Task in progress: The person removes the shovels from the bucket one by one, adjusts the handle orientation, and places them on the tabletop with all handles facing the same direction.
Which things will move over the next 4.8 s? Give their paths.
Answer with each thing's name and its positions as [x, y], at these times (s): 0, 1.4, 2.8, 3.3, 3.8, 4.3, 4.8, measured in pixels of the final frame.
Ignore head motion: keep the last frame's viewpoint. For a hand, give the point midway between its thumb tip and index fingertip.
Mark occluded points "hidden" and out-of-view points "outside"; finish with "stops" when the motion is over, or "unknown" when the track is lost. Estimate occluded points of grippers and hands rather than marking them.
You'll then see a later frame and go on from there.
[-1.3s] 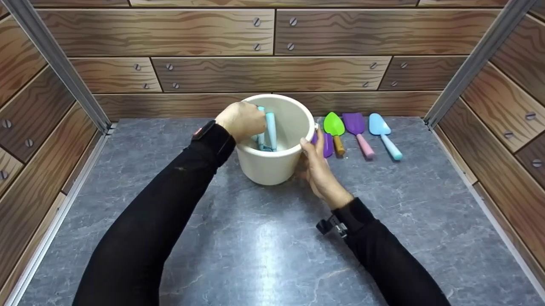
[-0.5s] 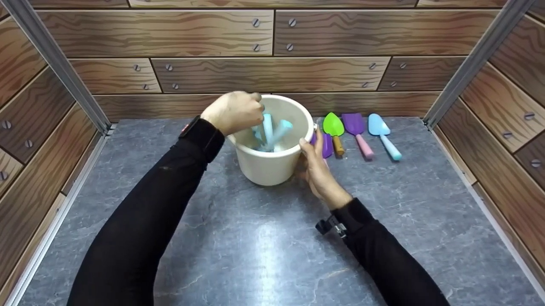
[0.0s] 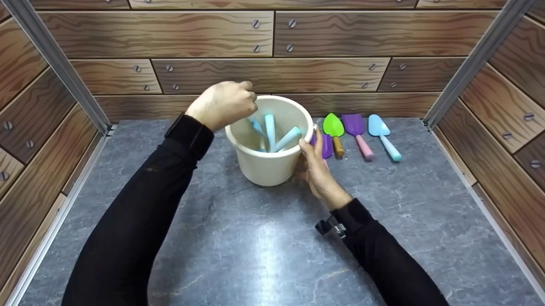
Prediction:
light blue toy shovel with square blade: [255, 124] [222, 87] [192, 114] [192, 123] [191, 130] stops
left hand: [255, 112] [215, 86] [194, 118] [196, 126] [193, 133] [193, 136] [198, 141]

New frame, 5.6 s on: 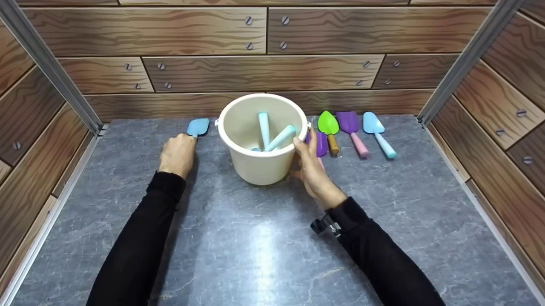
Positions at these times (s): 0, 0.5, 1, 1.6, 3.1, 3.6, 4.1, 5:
left hand: [198, 151] [202, 155] [201, 153] [204, 131] [250, 113] [271, 123] [288, 127] [300, 132]

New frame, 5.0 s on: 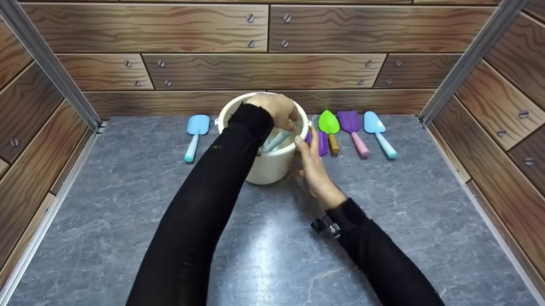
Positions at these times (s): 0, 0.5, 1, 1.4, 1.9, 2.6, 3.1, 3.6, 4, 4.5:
light blue toy shovel with square blade: [277, 141] [280, 140] [280, 141] [274, 141] [262, 143] [254, 138] [250, 130] [245, 124] [244, 115] [241, 101]
left hand: [301, 131] [296, 135] [296, 136] [291, 131] [278, 129] [266, 130] [260, 124] [256, 117] [252, 109] [248, 105]

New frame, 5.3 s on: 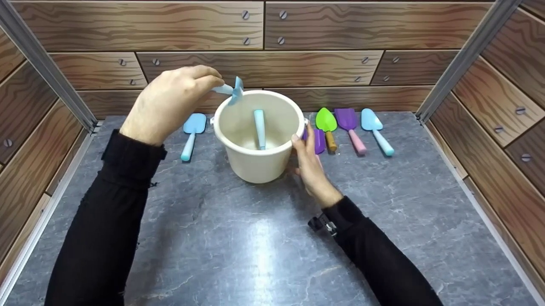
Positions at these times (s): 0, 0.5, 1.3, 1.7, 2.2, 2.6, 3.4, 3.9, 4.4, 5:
light blue toy shovel with square blade: [229, 90] [211, 83] [191, 98] [181, 109] [172, 118] [167, 123] [161, 128] stops
left hand: [226, 93] [207, 89] [190, 104] [183, 116] [176, 125] [172, 129] [164, 136] [165, 138] [171, 144] [177, 149]

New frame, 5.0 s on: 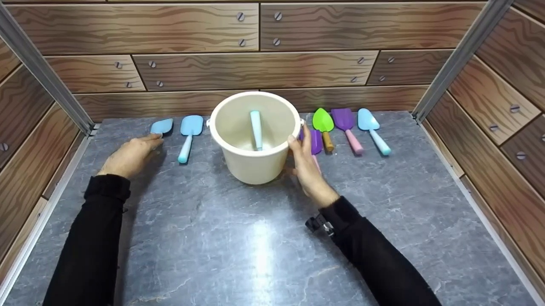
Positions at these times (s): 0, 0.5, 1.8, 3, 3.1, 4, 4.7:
left hand: [174, 151] [174, 156] [177, 137] [211, 114] [216, 113] [251, 124] [258, 131]

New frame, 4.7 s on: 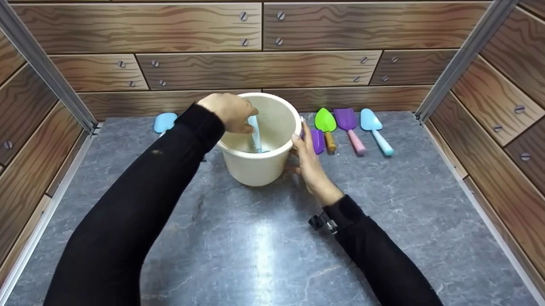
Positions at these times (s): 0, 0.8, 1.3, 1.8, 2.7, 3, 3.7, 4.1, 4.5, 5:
light blue toy shovel with tapered blade: [256, 136] [255, 137] [257, 137] [256, 136] [258, 135] [259, 136] [261, 135] [259, 129] [255, 123] [249, 115]
left hand: [260, 130] [264, 122] [262, 124] [261, 124] [266, 124] [266, 130] [270, 129] [266, 120] [261, 111] [251, 104]

